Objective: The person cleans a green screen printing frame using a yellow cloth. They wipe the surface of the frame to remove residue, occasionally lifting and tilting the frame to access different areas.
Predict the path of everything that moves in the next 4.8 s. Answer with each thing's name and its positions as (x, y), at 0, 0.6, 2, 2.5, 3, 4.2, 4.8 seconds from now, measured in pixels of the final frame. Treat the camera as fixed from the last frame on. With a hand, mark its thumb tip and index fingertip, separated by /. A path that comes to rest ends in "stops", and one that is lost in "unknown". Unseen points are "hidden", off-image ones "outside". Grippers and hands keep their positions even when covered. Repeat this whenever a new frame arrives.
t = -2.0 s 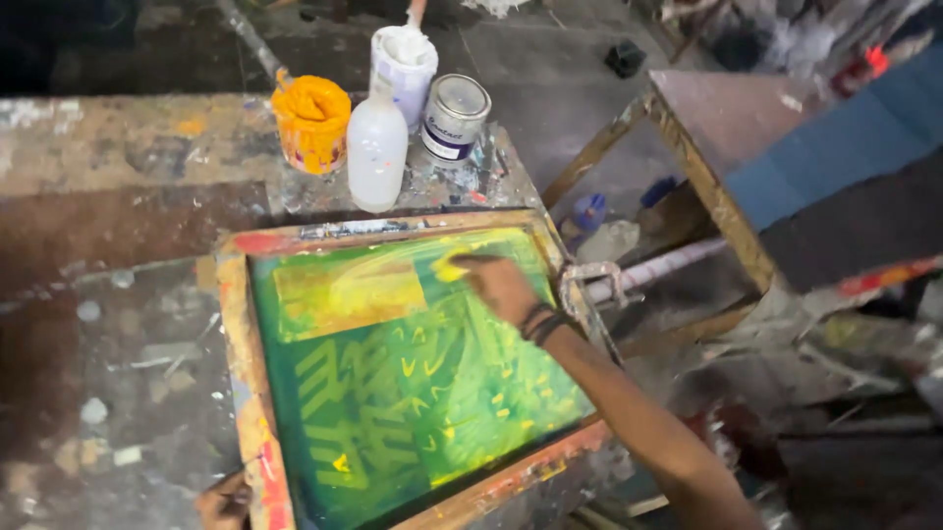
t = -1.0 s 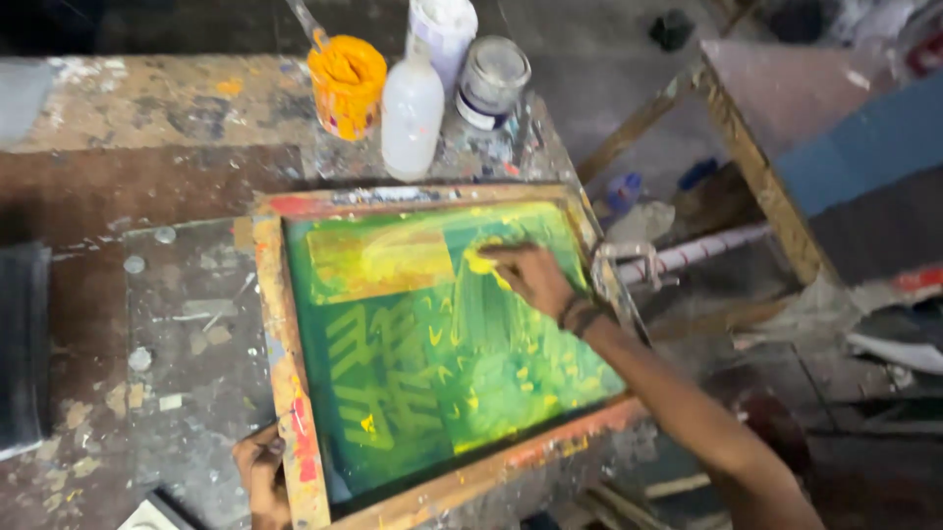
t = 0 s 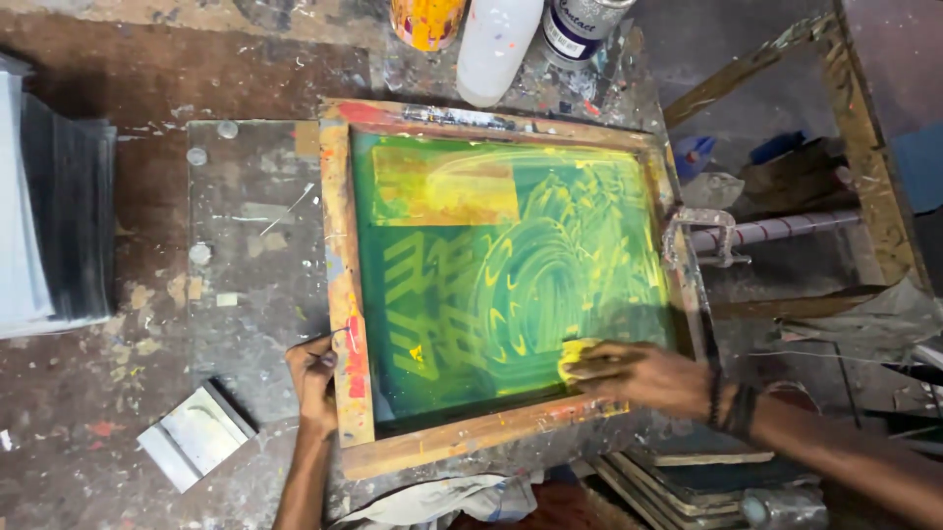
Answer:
yellow cloth: (576, 362) (402, 357) (386, 335) (445, 296) (429, 285) (566, 208) (566, 208)
green screen printing frame: (508, 280) (521, 270) (527, 276) (522, 282) (511, 282) (512, 288) (518, 280)
left hand: (331, 362)/(354, 351) (336, 360)/(359, 352) (336, 359)/(361, 352) (338, 363)/(347, 340) (330, 357)/(337, 342) (327, 362)/(361, 347) (325, 355)/(350, 346)
right hand: (605, 386)/(570, 388) (443, 337)/(399, 333) (423, 345)/(385, 336) (472, 283)/(441, 280) (451, 296)/(424, 282) (486, 221)/(471, 179) (467, 199)/(467, 177)

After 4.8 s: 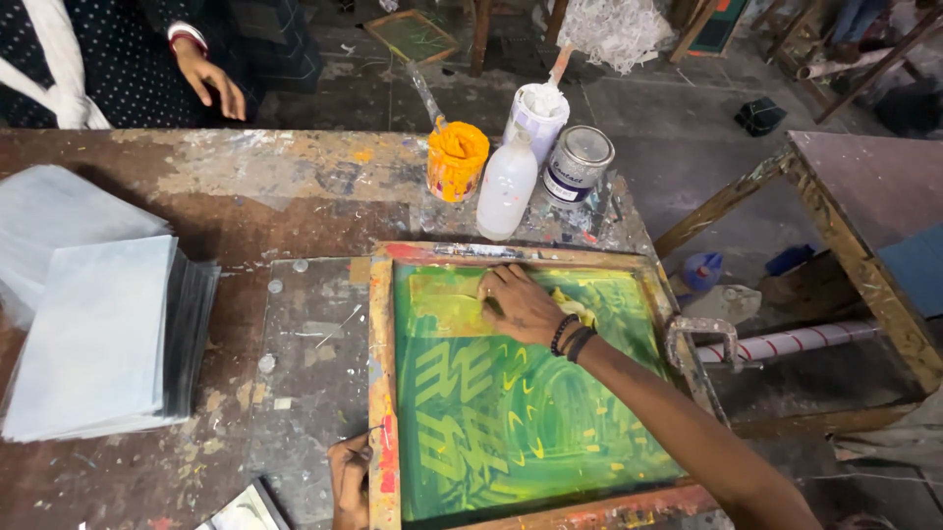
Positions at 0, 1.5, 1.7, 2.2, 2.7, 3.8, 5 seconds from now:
ink-stained brown tape: (457, 303) (494, 331) (476, 307) (476, 306) (472, 306) (423, 309) (421, 323)
right hand: (487, 311)/(487, 294) (527, 348)/(526, 341) (528, 309)/(531, 303) (512, 313)/(514, 296) (521, 327)/(522, 316) (428, 311)/(430, 297) (431, 335)/(430, 320)

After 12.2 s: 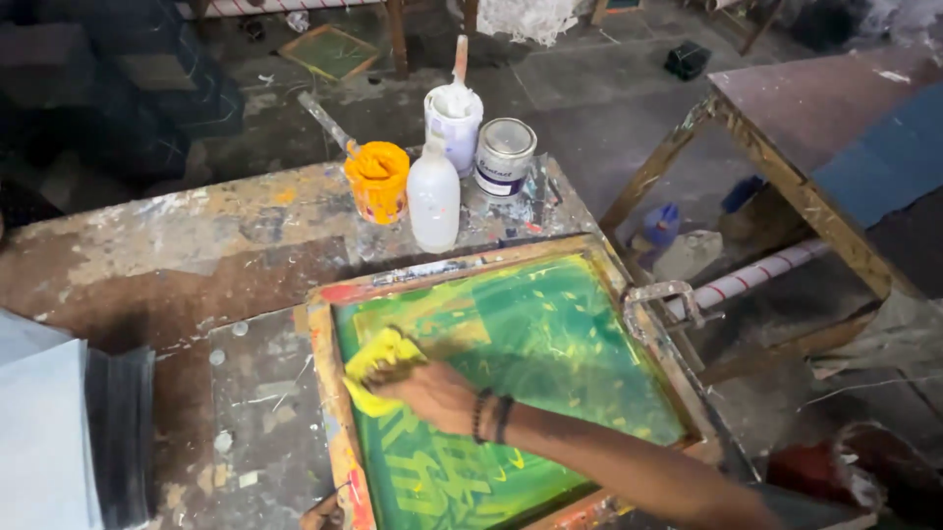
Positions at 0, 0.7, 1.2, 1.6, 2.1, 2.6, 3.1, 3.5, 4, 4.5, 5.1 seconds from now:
yellow cloth: (379, 368) (417, 387) (418, 383) (397, 394) (391, 383) (439, 405) (430, 401) (432, 488) (421, 471) (418, 361) (488, 315)
green screen printing frame: (508, 395) (506, 398) (505, 389) (508, 389) (492, 387) (498, 392) (499, 368) (493, 379) (497, 381) (494, 384) (497, 397)
left hand: (343, 482)/(356, 480) (344, 513)/(350, 491) (353, 506)/(362, 490) (346, 514)/(367, 487) (346, 513)/(349, 492) (351, 514)/(355, 498) (343, 514)/(351, 487) stops
right hand: (415, 386)/(375, 373) (437, 366)/(426, 364) (425, 372)/(409, 367) (421, 386)/(379, 390) (403, 373)/(373, 373) (451, 398)/(439, 397) (450, 406)/(420, 403) (464, 487)/(413, 495) (449, 453)/(407, 456) (438, 372)/(414, 370) (504, 335)/(482, 331)

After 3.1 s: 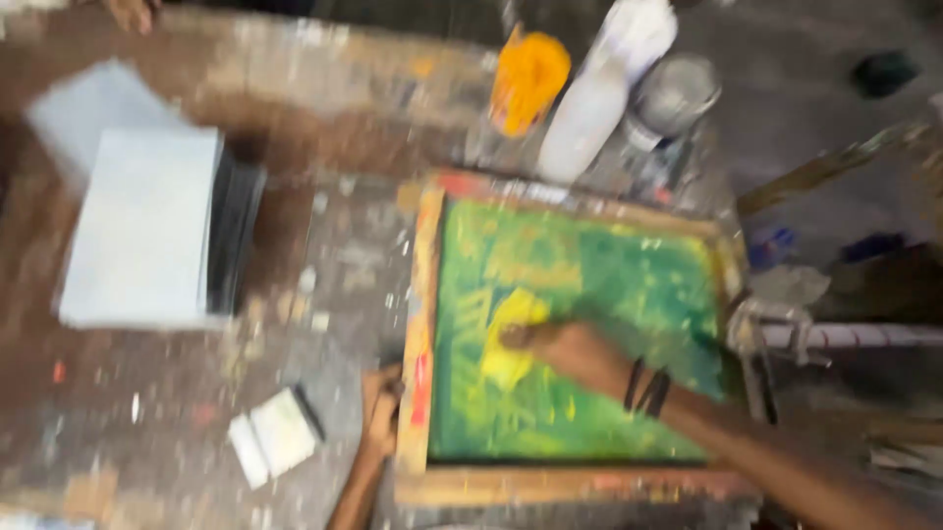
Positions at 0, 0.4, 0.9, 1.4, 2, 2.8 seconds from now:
yellow cloth: (511, 337) (487, 415) (480, 396) (509, 295) (591, 278) (598, 401)
green screen printing frame: (581, 333) (581, 342) (581, 345) (576, 346) (564, 359) (558, 361)
left hand: (394, 401)/(404, 381) (401, 402)/(422, 389) (397, 394)/(411, 385) (399, 398)/(420, 393) (387, 397)/(406, 382) (382, 395)/(399, 381)
right hand: (528, 350)/(501, 335) (516, 426)/(469, 413) (511, 391)/(472, 377) (525, 313)/(502, 302) (600, 304)/(579, 291) (620, 407)/(590, 391)

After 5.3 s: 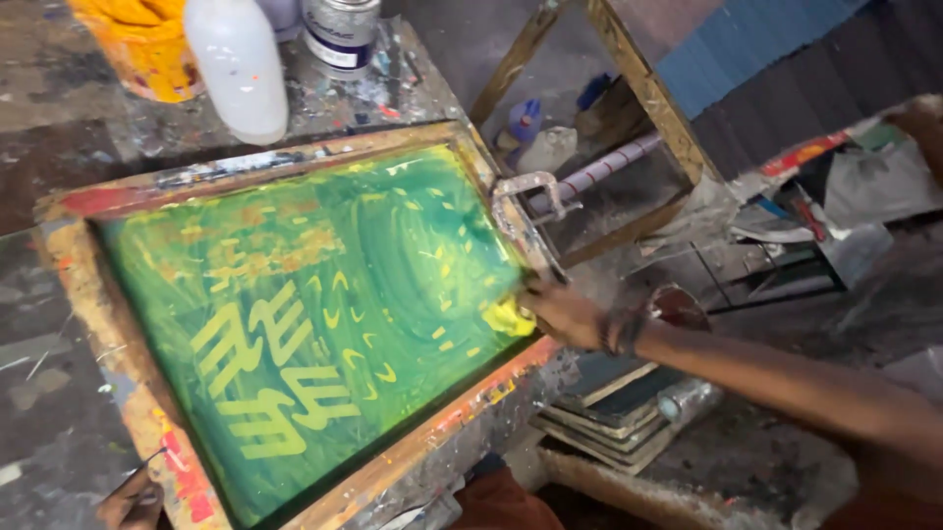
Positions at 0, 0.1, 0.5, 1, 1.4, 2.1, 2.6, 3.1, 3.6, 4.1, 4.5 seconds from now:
yellow cloth: (510, 314) (510, 313) (363, 428) (303, 243) (306, 213) (290, 284) (237, 248) (179, 254) (194, 293) (217, 307) (180, 288)
green screen printing frame: hidden hidden (355, 314) (369, 315) (374, 315) (370, 309) (376, 306) (381, 307) (378, 305) (374, 311) (379, 313)
right hand: (528, 305)/(522, 301) (538, 320)/(519, 305) (399, 427)/(385, 428) (340, 266)/(324, 249) (339, 230)/(314, 216) (310, 278)/(295, 275) (266, 253)/(249, 247) (211, 258)/(206, 251) (213, 288)/(198, 282) (247, 309)/(218, 308) (199, 294)/(195, 290)

